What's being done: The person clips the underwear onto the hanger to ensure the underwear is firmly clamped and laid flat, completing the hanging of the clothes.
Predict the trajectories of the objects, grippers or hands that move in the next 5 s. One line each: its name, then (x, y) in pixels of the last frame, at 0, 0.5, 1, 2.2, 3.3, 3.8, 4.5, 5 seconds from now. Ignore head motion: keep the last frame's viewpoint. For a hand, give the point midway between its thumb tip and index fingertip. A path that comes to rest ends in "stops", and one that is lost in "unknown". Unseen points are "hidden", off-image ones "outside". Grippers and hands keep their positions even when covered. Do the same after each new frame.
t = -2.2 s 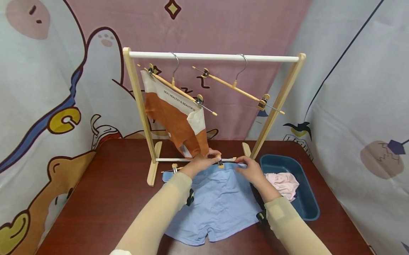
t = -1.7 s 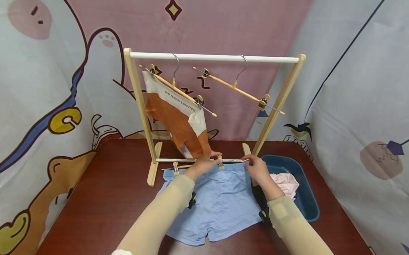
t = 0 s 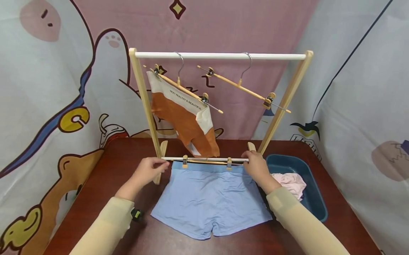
light blue boxer shorts: (212, 198) (209, 198) (207, 198) (217, 194) (233, 175) (236, 153) (229, 126) (222, 123)
wooden clip hanger: (207, 162) (207, 162) (207, 161) (223, 167) (235, 145) (230, 123) (220, 88) (208, 81)
left hand: (173, 165) (149, 135) (158, 132) stops
right hand: (248, 160) (217, 161) (210, 155) (233, 167) (239, 142) (236, 120) (224, 83) (210, 76)

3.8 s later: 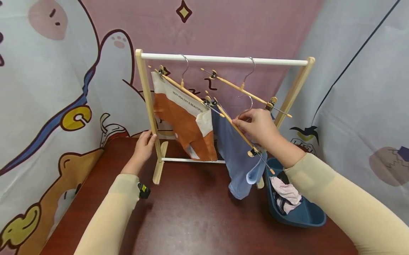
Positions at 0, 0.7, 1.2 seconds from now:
light blue boxer shorts: (238, 154) (232, 128) (225, 125)
wooden clip hanger: (233, 125) (225, 90) (212, 84)
right hand: (239, 122) (228, 86) (215, 79)

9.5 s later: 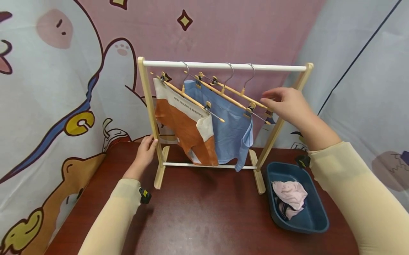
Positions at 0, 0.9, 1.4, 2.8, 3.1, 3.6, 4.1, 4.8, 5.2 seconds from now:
wooden clip hanger: (243, 95) (244, 95) (249, 95) (253, 95) stops
left hand: (161, 137) (161, 137) (161, 137) (164, 146) (203, 172) (251, 202) (283, 196) (289, 195) (283, 181)
right hand: (266, 97) (259, 102) (264, 102) (301, 193) (290, 223) (291, 227) stops

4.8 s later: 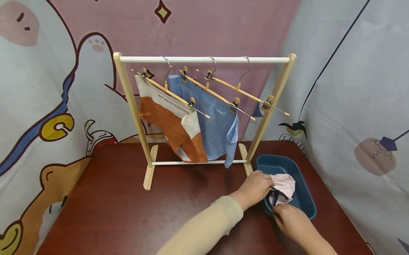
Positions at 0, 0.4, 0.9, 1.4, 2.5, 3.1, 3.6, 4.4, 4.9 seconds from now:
pink briefs with navy trim: (282, 188) (280, 188) (273, 183) (240, 193) (195, 196) (189, 191) (192, 192) stops
left hand: (278, 186) (272, 174) (255, 165) (216, 179) (172, 187) (212, 194) (211, 192) (203, 176) (199, 173)
right hand: (281, 219) (281, 219) (280, 218) (280, 219) (268, 205) (236, 190) (228, 189) (218, 184) (211, 183)

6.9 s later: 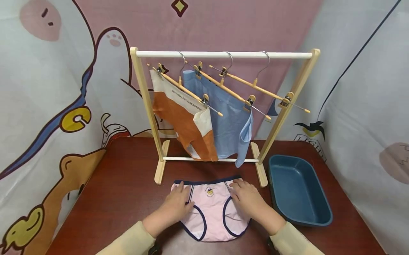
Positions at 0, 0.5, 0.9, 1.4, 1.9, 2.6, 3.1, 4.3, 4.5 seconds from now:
left hand: (195, 193) (202, 197) (207, 202) (211, 203) (207, 203) (204, 193) (158, 147) (159, 124) (159, 124)
right hand: (236, 190) (228, 198) (220, 202) (219, 203) (229, 201) (237, 200) (261, 167) (268, 84) (261, 89)

